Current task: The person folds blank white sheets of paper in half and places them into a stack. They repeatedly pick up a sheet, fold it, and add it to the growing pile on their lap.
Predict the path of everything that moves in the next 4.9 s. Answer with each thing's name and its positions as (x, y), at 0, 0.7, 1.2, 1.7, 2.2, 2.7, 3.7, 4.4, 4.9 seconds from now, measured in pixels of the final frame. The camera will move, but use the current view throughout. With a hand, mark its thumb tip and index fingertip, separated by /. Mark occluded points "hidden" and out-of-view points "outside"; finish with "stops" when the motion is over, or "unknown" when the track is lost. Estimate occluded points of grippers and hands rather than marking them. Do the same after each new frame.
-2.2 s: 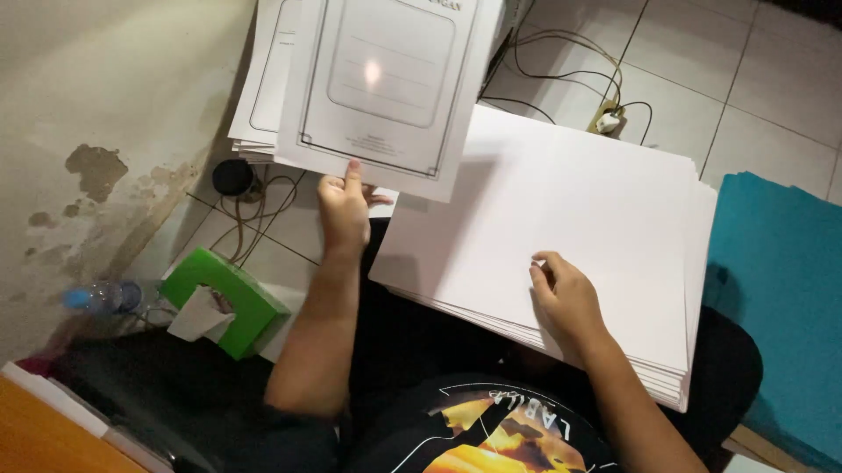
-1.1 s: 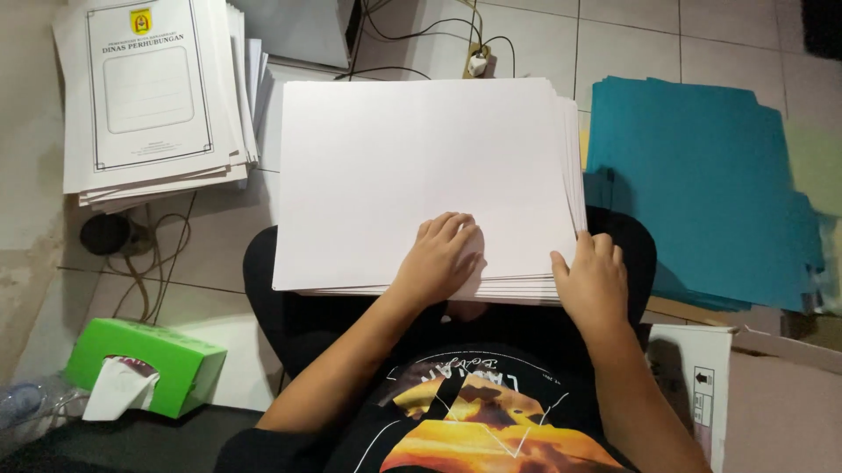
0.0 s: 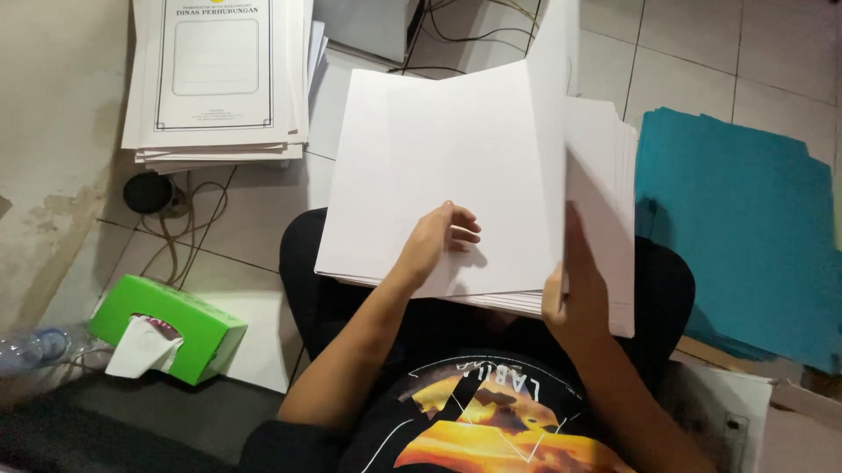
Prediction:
white printed paper folder: (480, 177) (470, 186) (469, 193) (466, 191) (463, 193) (472, 194) (469, 194) (471, 201) (610, 192)
left hand: (447, 203)/(473, 220) (520, 217)/(510, 185) (509, 210)/(505, 176) (511, 213)/(509, 179) (539, 146)/(538, 117) (547, 144)/(547, 114) (545, 312)/(555, 275) (510, 331)/(532, 296) (468, 300)/(495, 259)
right hand: (568, 268)/(570, 218) (519, 267)/(536, 238) (510, 136)/(522, 108) (525, 223)/(537, 191) (530, 263)/(537, 229) (532, 262)/(539, 229) (570, 249)/(559, 245) (568, 249)/(557, 247) (540, 259)/(538, 228)

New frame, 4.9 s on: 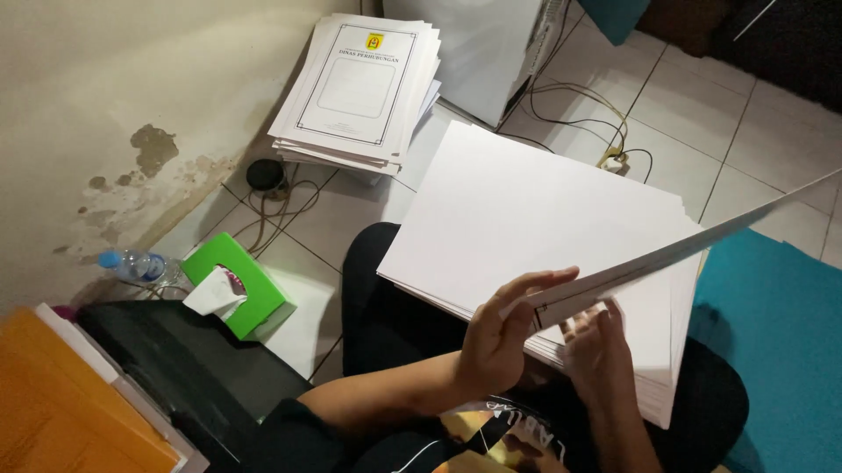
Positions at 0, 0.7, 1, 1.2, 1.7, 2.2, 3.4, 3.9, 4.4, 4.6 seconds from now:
white printed paper folder: (671, 250) (439, 81) (349, 75) (345, 89) stops
white printed paper folder: (533, 236) (533, 236) (533, 236) (533, 236) (533, 236) (545, 237) (554, 242) stops
white printed paper folder: hidden hidden hidden hidden hidden hidden hidden hidden (685, 300) (725, 330)
left hand: (527, 301)/(558, 274) (399, 168)/(407, 177) (338, 136)/(335, 142) (336, 148)/(305, 159) (576, 330)/(588, 302) (572, 326)/(587, 301) (553, 317)/(560, 286) stops
right hand: (590, 314)/(593, 289) (552, 304)/(547, 299) (547, 303)/(541, 301) (549, 303)/(543, 300) (631, 341)/(652, 331) (665, 346)/(688, 339) (671, 319)/(672, 286) (673, 317)/(731, 299) (681, 320)/(716, 297) (691, 319)/(762, 313)

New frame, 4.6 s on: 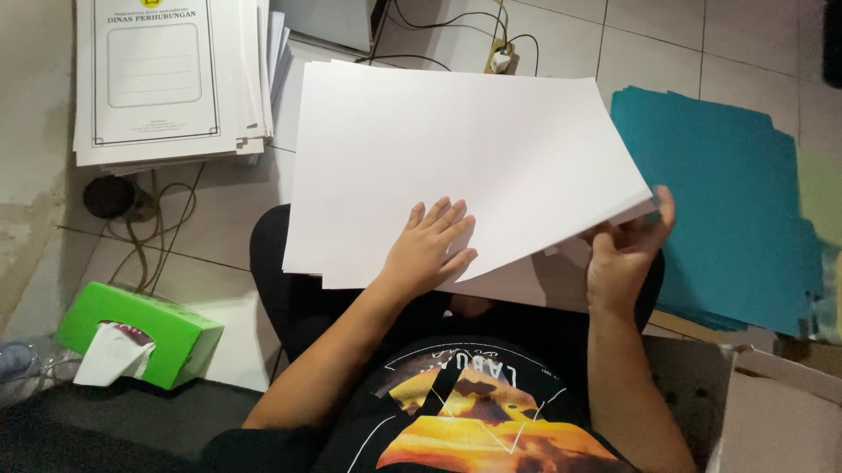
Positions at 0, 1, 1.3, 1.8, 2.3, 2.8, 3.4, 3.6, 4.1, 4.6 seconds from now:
white printed paper folder: (460, 175) (403, 158) (399, 184) (395, 181) (397, 180) (390, 178) (395, 176) stops
white printed paper folder: (634, 210) (541, 176) stops
left hand: (474, 254)/(473, 219) (390, 213)/(399, 187) (380, 204)/(370, 165) (425, 217)/(416, 184) (430, 197)/(424, 167) (471, 92)/(464, 62) (446, 209)/(444, 175) (447, 210)/(443, 176) (437, 204)/(435, 173) (477, 306)/(480, 248)
right hand: (601, 217)/(662, 191) (454, 247)/(463, 208) (455, 250)/(462, 216) (433, 149)/(445, 116) (448, 209)/(459, 173) (457, 272)/(461, 228) (451, 238)/(460, 200) (446, 191)/(453, 153) (432, 133)/(449, 102) (507, 246)/(517, 210)

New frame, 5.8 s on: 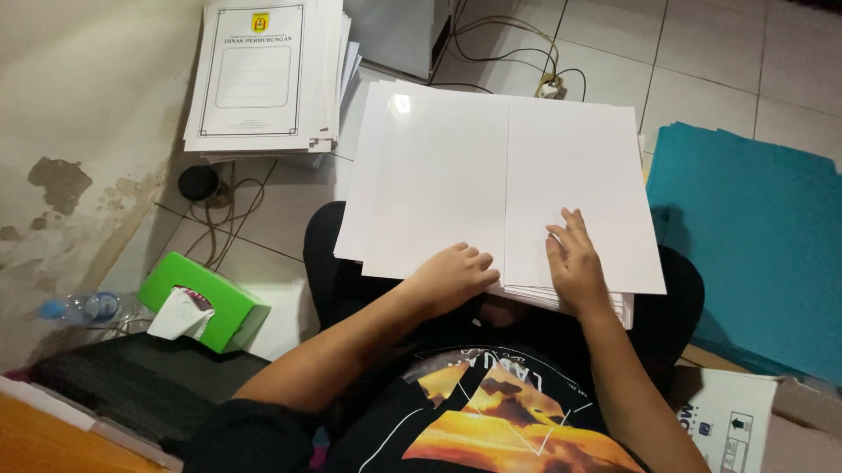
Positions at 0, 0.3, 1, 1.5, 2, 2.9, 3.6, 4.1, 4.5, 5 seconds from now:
white printed paper folder: (439, 188) (439, 188) (582, 159) (482, 107) (245, 48) (251, 65) stops
white printed paper folder: (576, 194) (576, 194) (576, 194) (576, 194) (576, 194) (504, 186) (509, 171) (450, 184) stops
left hand: (487, 286)/(486, 278) (486, 295)/(504, 275) (415, 250)/(414, 209) (419, 194)/(421, 185) (256, 113)/(244, 128) (524, 258)/(537, 231) (489, 223)/(505, 211) (394, 229)/(376, 217) (477, 197)/(472, 169) (473, 194)/(471, 167)
right hand: (547, 241)/(546, 230) (551, 244)/(554, 225) (558, 234)/(565, 209) (543, 196)/(520, 212) (492, 226)/(499, 227) (649, 265)/(658, 251) (495, 210)/(501, 201) (481, 242)/(501, 217) (478, 242)/(500, 216) (493, 151)/(506, 127)

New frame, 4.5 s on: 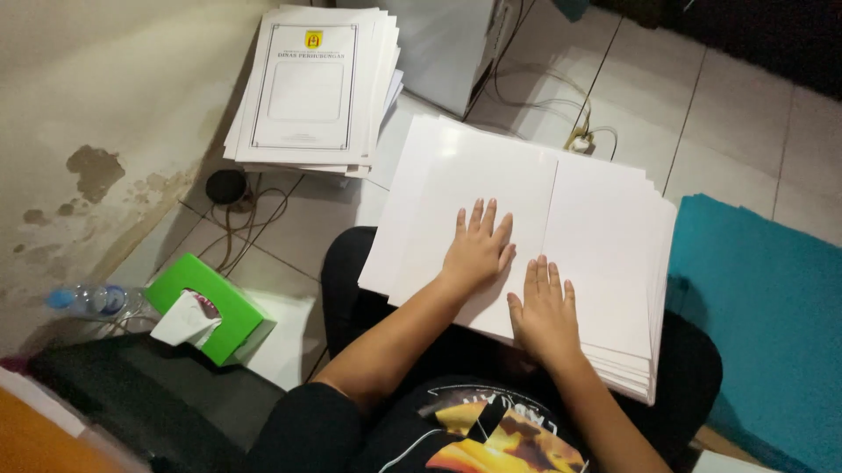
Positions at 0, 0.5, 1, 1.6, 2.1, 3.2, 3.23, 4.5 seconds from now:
white printed paper folder: (476, 230) (470, 217) (468, 220) (480, 224) (490, 220) (469, 225) (470, 225) (493, 228)
left hand: (514, 246)/(510, 218) (509, 242)/(509, 215) (502, 240)/(508, 215) (541, 230)/(536, 202) (558, 170)/(555, 144) (498, 246)/(506, 218) (499, 247)/(507, 219) (541, 257)/(551, 231)
right hand: (509, 291)/(532, 267) (532, 201)/(546, 179) (533, 185)/(548, 163) (512, 292)/(532, 260) (517, 296)/(532, 260) (525, 225)/(541, 199) (523, 237)/(540, 210) (531, 296)/(533, 263)

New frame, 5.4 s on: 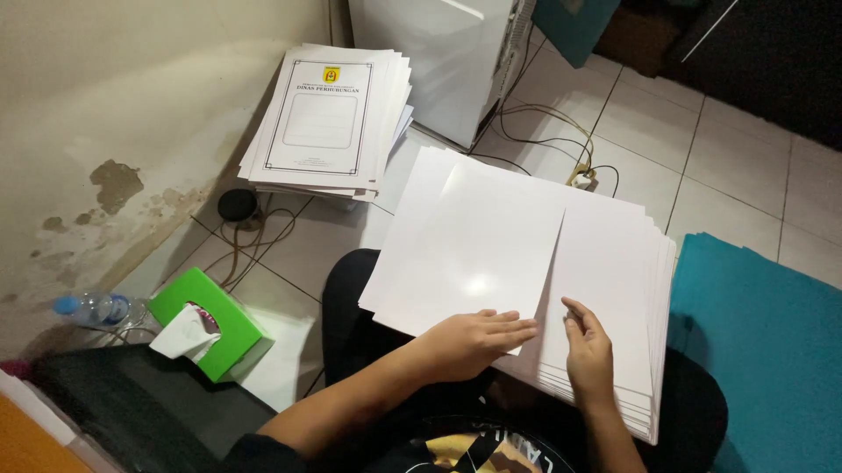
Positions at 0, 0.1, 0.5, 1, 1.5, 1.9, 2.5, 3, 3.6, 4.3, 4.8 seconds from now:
white printed paper folder: (480, 256) (513, 250) (542, 221) (341, 76) (319, 115) stops
white printed paper folder: (603, 282) (603, 282) (603, 282) (603, 282) (603, 282) (603, 282) (515, 263) (514, 258) (518, 253) (520, 255) (552, 252)
left hand: (503, 347)/(535, 333) (487, 334)/(512, 312) (469, 314)/(477, 309) (326, 150)/(319, 162) (497, 290)/(502, 280) (517, 321)/(520, 291) (514, 320)/(519, 292) (513, 320)/(518, 292) (513, 319)/(518, 291) (502, 308)/(511, 294) (457, 257)/(500, 270)
right hand: (571, 320)/(564, 299) (559, 314)/(571, 297) (562, 304)/(581, 301) (511, 306)/(505, 314) (518, 307)/(511, 307) (627, 361)/(663, 363) (618, 366)/(651, 363) (636, 359)/(661, 346) (601, 339)/(611, 337) (528, 327)/(545, 301) (549, 360)/(579, 292)

